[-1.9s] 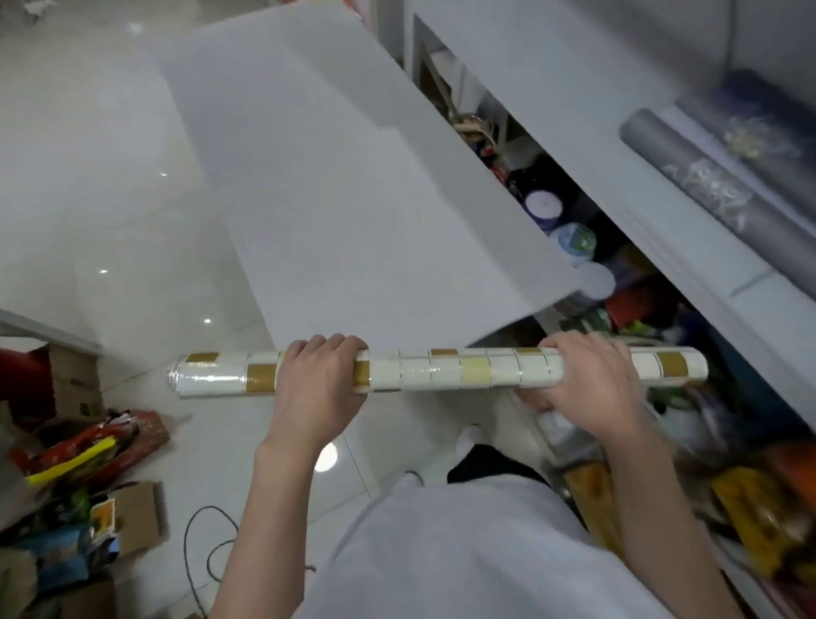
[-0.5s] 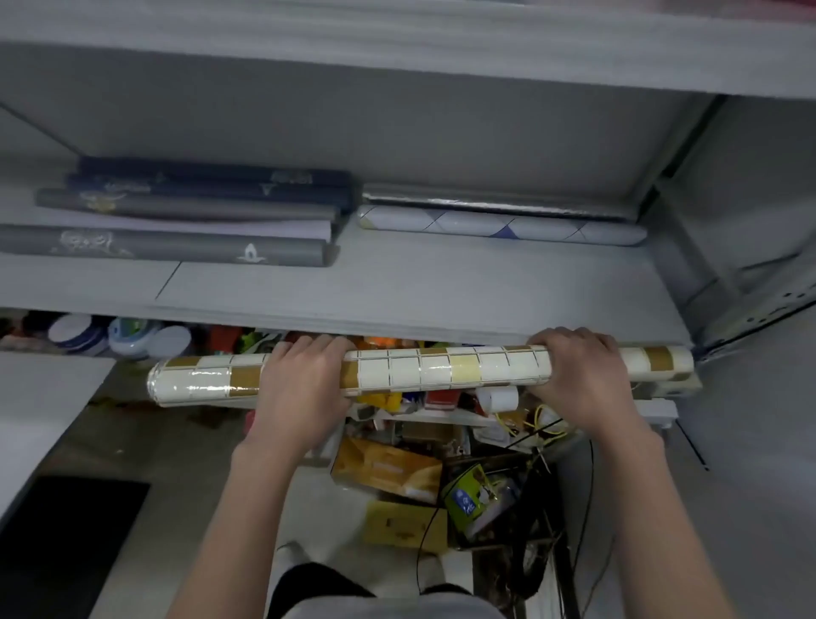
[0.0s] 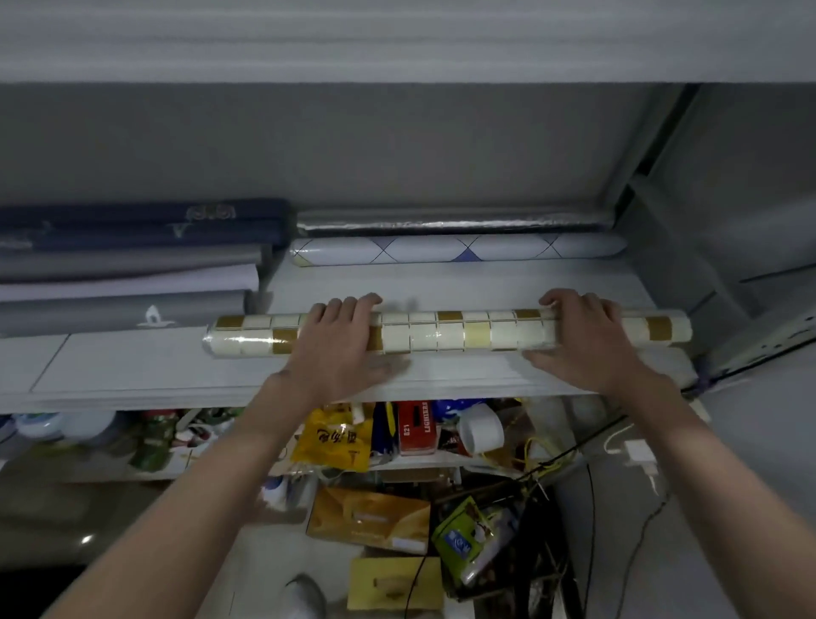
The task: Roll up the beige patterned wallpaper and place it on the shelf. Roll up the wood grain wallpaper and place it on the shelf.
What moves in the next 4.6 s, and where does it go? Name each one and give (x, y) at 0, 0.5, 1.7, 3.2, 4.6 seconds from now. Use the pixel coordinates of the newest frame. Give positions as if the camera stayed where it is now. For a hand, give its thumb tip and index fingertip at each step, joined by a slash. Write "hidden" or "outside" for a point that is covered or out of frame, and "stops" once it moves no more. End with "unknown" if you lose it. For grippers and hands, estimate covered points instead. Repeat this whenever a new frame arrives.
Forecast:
beige and brown checkered wallpaper roll: (446, 332) (461, 270) (349, 289) hidden hidden
left hand: (404, 360)/(371, 307) (410, 285)/(395, 264) outside outside outside
right hand: (528, 359)/(543, 308) (531, 286)/(535, 263) (240, 515)/(251, 493) outside outside

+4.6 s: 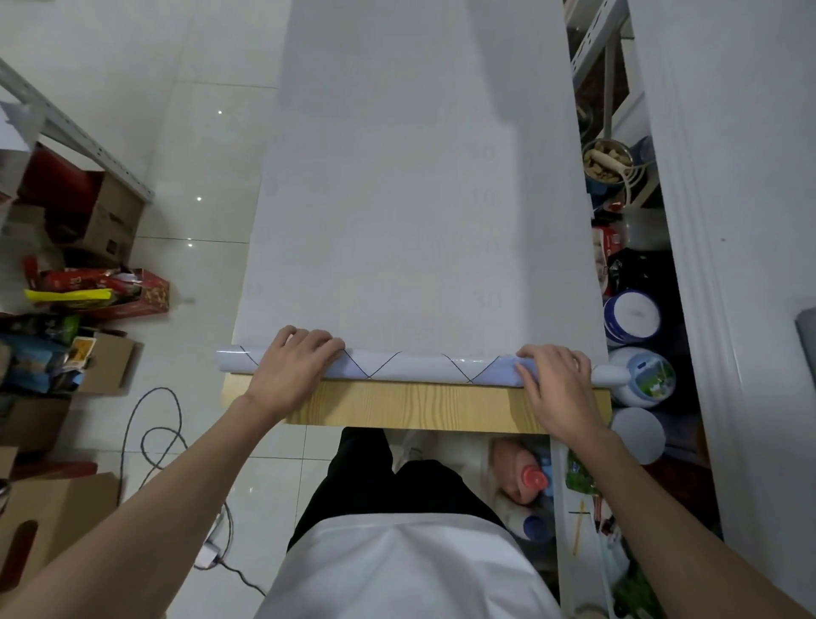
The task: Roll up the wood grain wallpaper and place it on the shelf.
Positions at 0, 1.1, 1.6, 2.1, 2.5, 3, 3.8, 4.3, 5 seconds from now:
white wallpaper with blue and yellow diamond pattern: (421, 204) (415, 139) (418, 130) (423, 128) (424, 132) (427, 145) (425, 160) (421, 168) (421, 175)
left hand: (330, 350)/(333, 344) (355, 299)/(342, 282) (359, 274)/(348, 265) (369, 280)/(358, 266) (366, 284)/(358, 269) (369, 291)/(357, 267) (370, 304)/(351, 277) (367, 291)/(350, 277) (372, 289)/(351, 273)
right hand: (522, 364)/(522, 358) (499, 302)/(514, 285) (500, 276)/(509, 264) (494, 281)/(503, 271) (495, 291)/(507, 279) (493, 300)/(509, 278) (491, 312)/(508, 290) (485, 296)/(503, 283) (483, 297)/(499, 280)

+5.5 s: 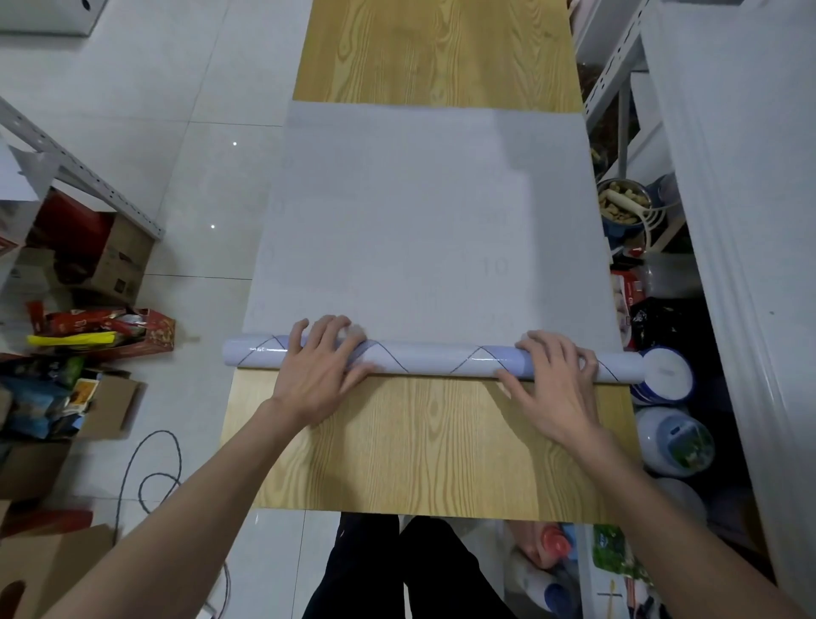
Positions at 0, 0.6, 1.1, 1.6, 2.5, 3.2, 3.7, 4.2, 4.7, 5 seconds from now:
white wallpaper with blue and yellow diamond pattern: (433, 262) (436, 273) (437, 286) (436, 301) (436, 333) (439, 355) (438, 363) (440, 357) (439, 380) (450, 452)
left hand: (369, 361)/(356, 341) (374, 358)/(358, 341) (377, 372)/(358, 341) (372, 362)/(356, 339) (377, 379)/(356, 345) (376, 380)/(352, 348) (366, 373)/(343, 348) (337, 379)/(339, 349) (320, 414)/(325, 383) (305, 479)/(320, 447)
right hand: (503, 368)/(521, 351) (507, 361)/(523, 345) (498, 376)/(518, 349) (502, 375)/(520, 352) (503, 386)/(519, 360) (507, 385)/(530, 353) (511, 381)/(533, 355) (531, 381)/(529, 350) (540, 409)/(548, 381) (571, 488)/(579, 465)

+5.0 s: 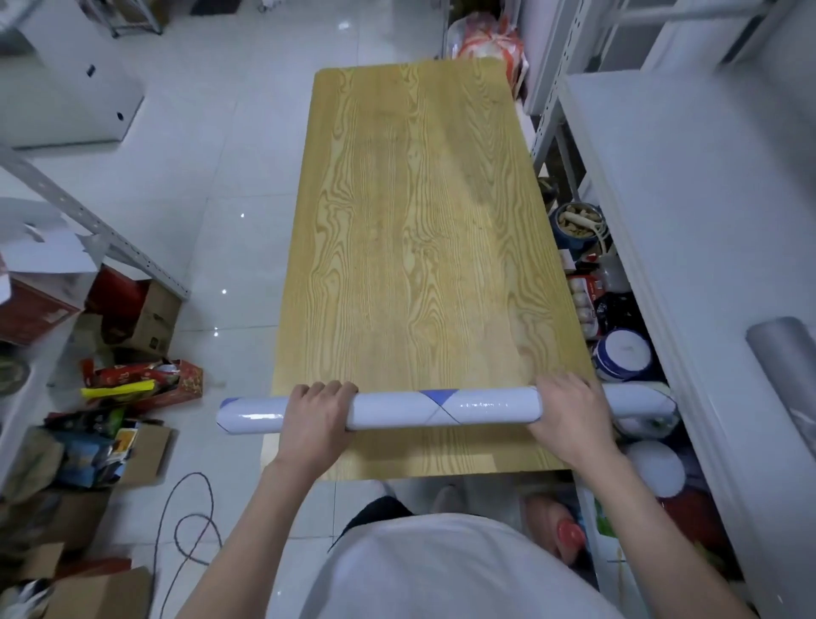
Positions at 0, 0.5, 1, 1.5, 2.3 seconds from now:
white wallpaper with blue and yellow diamond pattern: (444, 407) (417, 511) outside outside hidden
left hand: (336, 440)/(345, 413) (294, 506)/(313, 481) (356, 538)/(381, 532) outside outside
right hand: (541, 427)/(542, 405) (514, 565)/(516, 545) outside outside unknown

